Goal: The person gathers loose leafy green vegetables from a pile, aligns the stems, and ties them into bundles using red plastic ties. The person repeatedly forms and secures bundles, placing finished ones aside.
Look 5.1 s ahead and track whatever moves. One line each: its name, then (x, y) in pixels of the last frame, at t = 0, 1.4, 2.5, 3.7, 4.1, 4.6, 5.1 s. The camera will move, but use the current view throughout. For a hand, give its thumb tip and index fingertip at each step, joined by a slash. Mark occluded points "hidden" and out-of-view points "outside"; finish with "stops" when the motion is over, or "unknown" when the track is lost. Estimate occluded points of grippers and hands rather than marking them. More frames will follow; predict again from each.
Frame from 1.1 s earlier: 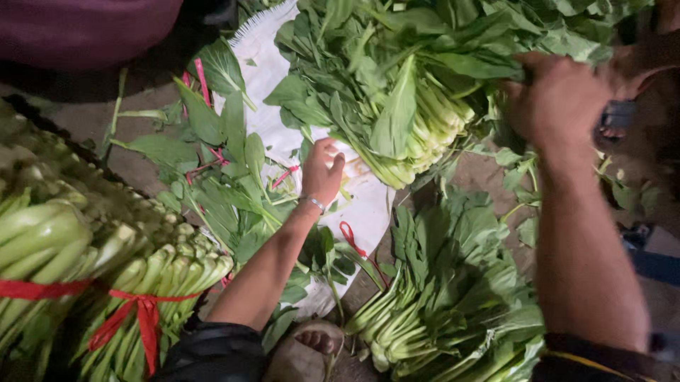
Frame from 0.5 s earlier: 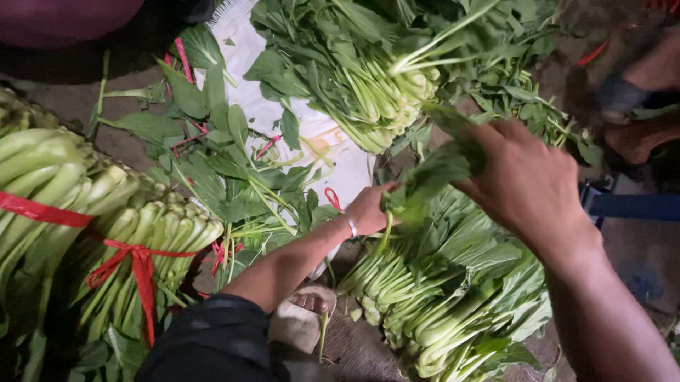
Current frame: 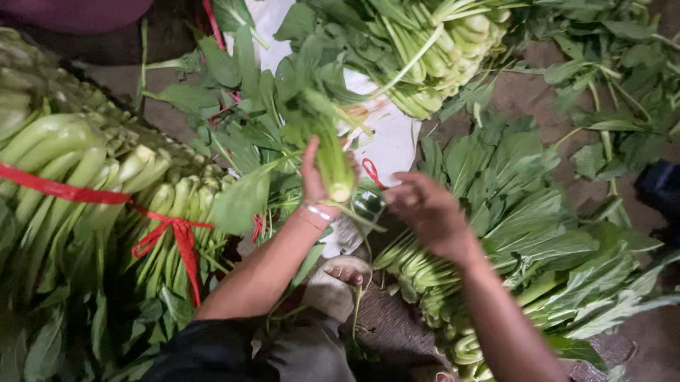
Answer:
leafy green vegetable bunch with pale stems: (321, 136) (241, 99) (212, 123) (259, 134) (359, 179) outside (581, 349)
left hand: (319, 133)/(353, 136) (247, 107)/(271, 96) (267, 181)/(278, 150) (291, 178)/(295, 144) (341, 209)/(357, 208) (661, 344)/(630, 310) outside/(497, 351)
right hand: (400, 199)/(398, 165) (352, 189)/(358, 163) outside (336, 252)/(354, 201) (375, 238)/(400, 200) outside (487, 381)/(496, 371)

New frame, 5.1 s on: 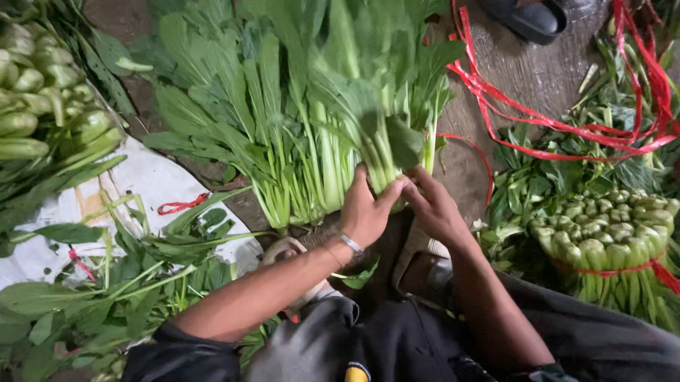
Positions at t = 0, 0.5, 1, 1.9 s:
leafy green vegetable bunch with pale stems: (372, 101) (352, 118) (260, 65) (260, 65)
left hand: (409, 174)/(383, 156) (347, 167)/(315, 166) (269, 113)/(239, 83) (5, 124)/(46, 110)
right hand: (406, 180)/(410, 159) (400, 179)/(416, 134) (381, 87)/(395, 42) (18, 116)/(10, 81)

